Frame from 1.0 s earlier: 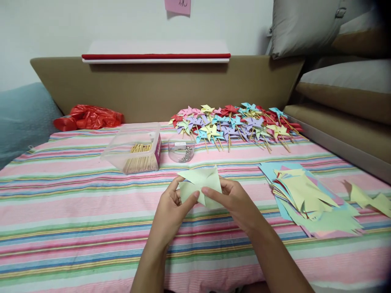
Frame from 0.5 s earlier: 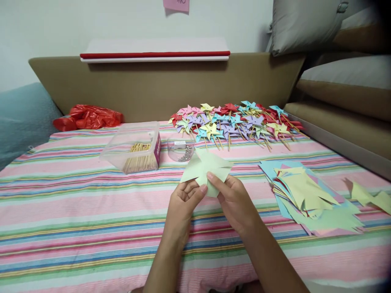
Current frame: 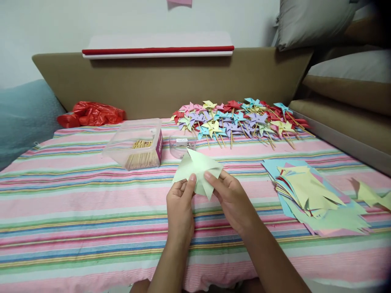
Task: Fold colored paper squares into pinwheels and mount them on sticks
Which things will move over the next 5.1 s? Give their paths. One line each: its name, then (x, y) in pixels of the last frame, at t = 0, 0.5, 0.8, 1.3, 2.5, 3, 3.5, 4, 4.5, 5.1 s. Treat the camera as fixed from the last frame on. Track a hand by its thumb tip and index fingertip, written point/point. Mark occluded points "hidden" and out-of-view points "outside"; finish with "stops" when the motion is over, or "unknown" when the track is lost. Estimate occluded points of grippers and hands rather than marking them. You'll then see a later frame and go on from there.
light green paper square: (199, 170) (188, 173) (188, 172) (193, 171) (196, 170) (191, 170) (203, 186) (208, 164) (209, 154) (199, 151)
left hand: (198, 174)/(197, 177) (187, 173)/(186, 174) (186, 173)/(187, 174) (192, 175)/(195, 183) (200, 178)/(198, 173) (193, 174)/(195, 176) (206, 189)/(192, 205) (202, 179)/(197, 170) (211, 159)/(207, 156) (197, 149)/(196, 154)
right hand: (207, 171)/(204, 166) (202, 189)/(212, 175) (201, 189)/(197, 190) (201, 178)/(202, 179) (199, 177)/(206, 180) (217, 167)/(221, 163) (206, 188)/(203, 190) (210, 169)/(206, 166) (211, 160)/(206, 154) (213, 165)/(215, 152)

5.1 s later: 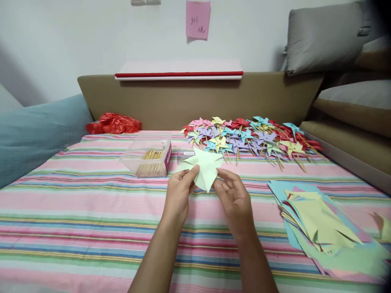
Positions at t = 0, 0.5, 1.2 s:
light green paper square: (203, 168) (199, 173) (214, 172)
left hand: (202, 166)/(201, 170) (200, 176)/(200, 182) (215, 174)/(216, 173)
right hand: (215, 183)/(218, 170) (208, 184)/(208, 184) (218, 177)/(220, 180)

